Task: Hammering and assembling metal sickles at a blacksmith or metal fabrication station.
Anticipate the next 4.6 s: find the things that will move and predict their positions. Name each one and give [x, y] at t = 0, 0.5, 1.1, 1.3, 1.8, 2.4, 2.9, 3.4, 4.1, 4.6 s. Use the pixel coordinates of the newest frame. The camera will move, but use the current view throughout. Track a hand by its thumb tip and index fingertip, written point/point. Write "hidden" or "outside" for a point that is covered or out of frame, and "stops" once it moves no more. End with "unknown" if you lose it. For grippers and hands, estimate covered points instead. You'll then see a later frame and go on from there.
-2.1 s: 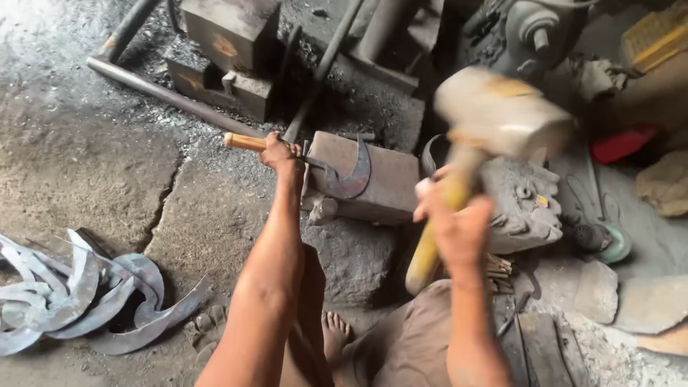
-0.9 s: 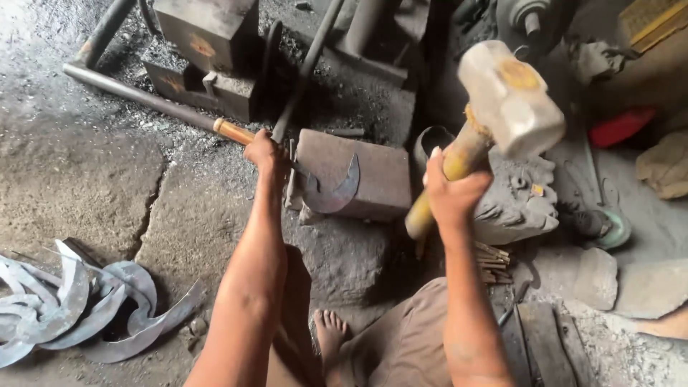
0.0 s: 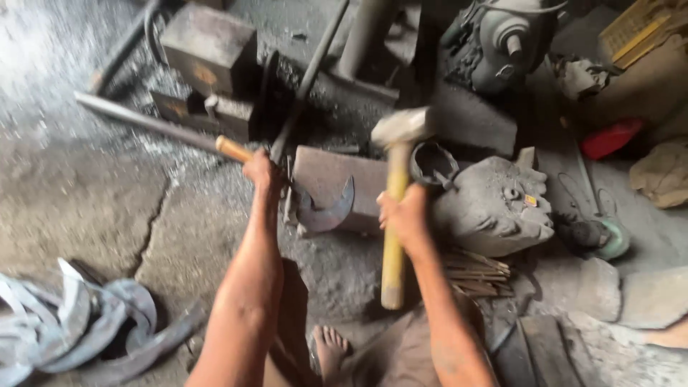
hammer with yellow handle: [398, 188] [378, 203] [396, 206] [477, 170] [446, 179] [441, 188] [428, 190] [390, 221] [434, 187] [402, 205]
sickle with wooden handle: [296, 189] [291, 180] [297, 183] [298, 178] [299, 176] [303, 174] [302, 176] [304, 177] [303, 164] [307, 166]
left hand: [262, 148]/[263, 155] [259, 140]/[260, 148] [257, 146]/[259, 152] [256, 144]/[258, 153] [257, 142]/[261, 150] [260, 139]/[267, 149] [258, 146]/[260, 150] [259, 149]/[267, 159] [255, 136]/[263, 145] [251, 155]/[273, 153]
right hand: [381, 193]/[391, 196] [365, 216]/[372, 209] [380, 217]/[391, 217] [433, 175]/[436, 185] [421, 195]/[422, 196] [419, 198]/[417, 212] [405, 206]/[408, 211] [372, 225]/[383, 223] [405, 202]/[412, 200] [387, 226]/[398, 231]

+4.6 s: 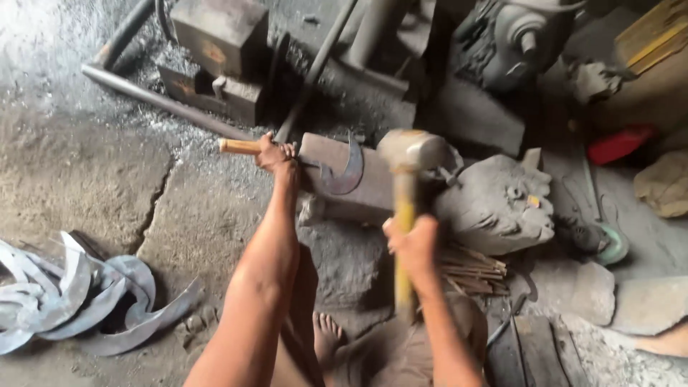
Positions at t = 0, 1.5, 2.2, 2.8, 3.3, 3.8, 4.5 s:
hammer with yellow handle: [404, 204] [396, 201] [405, 210] [392, 205] [391, 209] [384, 206] [364, 191]
sickle with wooden handle: [312, 162] [312, 178] [307, 180] [299, 172] [295, 162] [291, 171] [325, 194]
left hand: [258, 149]/[279, 148] [278, 142]/[281, 149] [277, 140]/[276, 151] [271, 130]/[273, 140] [303, 139]/[281, 124] [297, 170]/[286, 189] [327, 195]/[322, 216]
right hand: [389, 224]/[399, 229] [386, 217]/[394, 219] [391, 219]/[413, 206] [385, 215]/[393, 212] [383, 218]/[392, 217] [368, 201]/[375, 206] [361, 173]/[358, 195]

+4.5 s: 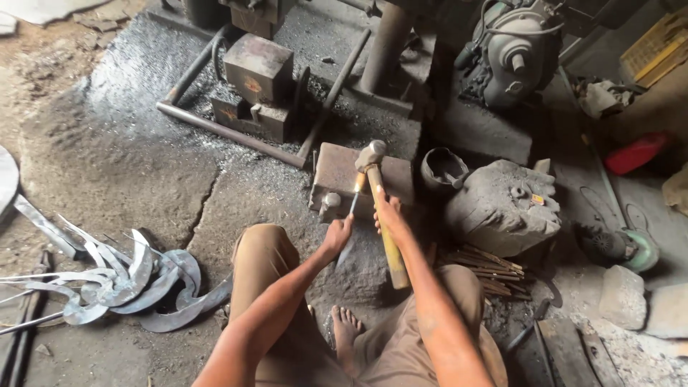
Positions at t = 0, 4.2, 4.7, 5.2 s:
hammer with yellow handle: [382, 204] hidden hidden [393, 226]
sickle blade with bare tang: hidden [271, 321] [261, 272] [248, 280]
left hand: [353, 213]/[349, 233] [272, 323]/[266, 328] [275, 274]/[274, 271] [228, 292]/[221, 295]

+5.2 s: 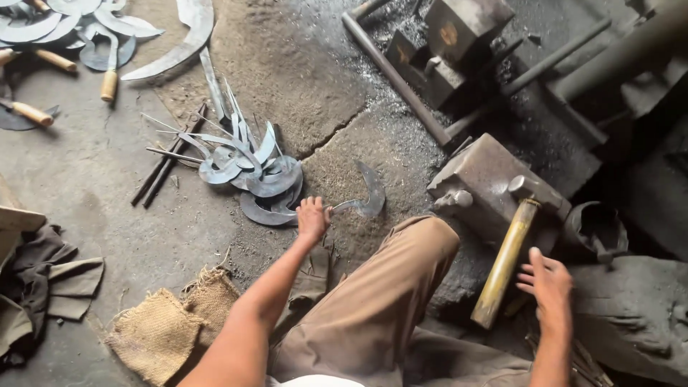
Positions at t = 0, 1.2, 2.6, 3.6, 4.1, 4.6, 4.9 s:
hammer with yellow handle: [513, 242] outside [622, 252] outside [670, 271] [619, 255] [579, 263]
sickle blade with bare tang: [349, 204] [490, 208] [489, 210] [516, 226] [511, 234] stops
left hand: [330, 204]/[323, 202] [479, 220]/[475, 233] [480, 224]/[470, 236] [502, 244]/[496, 257] [501, 252]/[486, 263] stops
right hand: [535, 251]/[536, 256] [646, 276]/[662, 277] [559, 260]/[567, 273] outside [615, 265]/[610, 276] [574, 265]/[578, 270] [538, 272]/[549, 276]

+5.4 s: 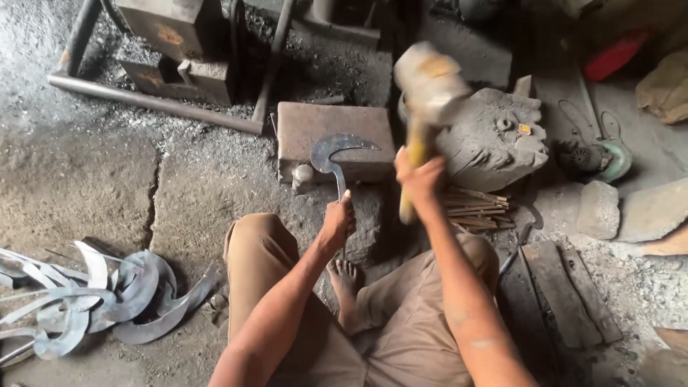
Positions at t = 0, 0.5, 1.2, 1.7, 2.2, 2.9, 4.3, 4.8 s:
hammer with yellow handle: [420, 134] [433, 128] [389, 171] [403, 154] [402, 192] [402, 141] [392, 196] [383, 181]
sickle blade with bare tang: [339, 174] [333, 172] [329, 175] [329, 175] [326, 173] [345, 167] [341, 211] [330, 163]
left hand: [348, 192]/[344, 209] [344, 189]/[340, 208] [341, 192]/[338, 210] [340, 192]/[338, 210] [333, 192]/[334, 208] [339, 183]/[342, 191] [305, 192]/[282, 187] [322, 177]/[325, 187]
right hand: [388, 167]/[396, 173] [404, 156]/[412, 162] [387, 176]/[398, 181] [394, 166]/[405, 171] [391, 200]/[398, 199] [394, 163]/[408, 168] [385, 199]/[387, 197] [384, 181]/[396, 175]

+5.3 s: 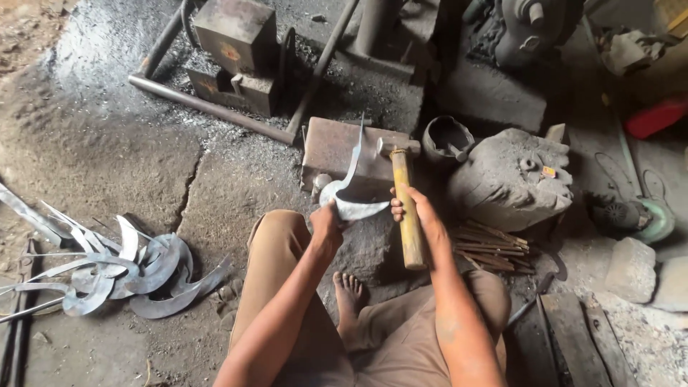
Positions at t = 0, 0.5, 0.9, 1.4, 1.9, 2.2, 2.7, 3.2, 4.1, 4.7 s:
hammer with yellow handle: [404, 196] [423, 171] [611, 111] [474, 142] [396, 189] [411, 190] [590, 119] [406, 184] [421, 173] [407, 179]
sickle blade with bare tang: [343, 185] [361, 184] [362, 190] [357, 181] [358, 181] [351, 170] [349, 172] [342, 176] [341, 211] [336, 220]
left hand: [334, 199]/[338, 202] [356, 194]/[360, 192] [353, 200]/[357, 198] [346, 195]/[348, 192] [346, 197]/[349, 192] [340, 185]/[340, 182] [340, 180]/[345, 183] [330, 178]/[334, 182] [324, 216]/[326, 221] [330, 234]/[330, 226]
right hand: [402, 188]/[393, 193] [407, 195]/[417, 195] [397, 196]/[401, 196] [441, 172]/[441, 178] [389, 209]/[398, 209] [401, 204]/[407, 204] [482, 117]/[487, 128] [392, 194]/[401, 195] [417, 171]/[411, 194] [407, 175]/[402, 198]

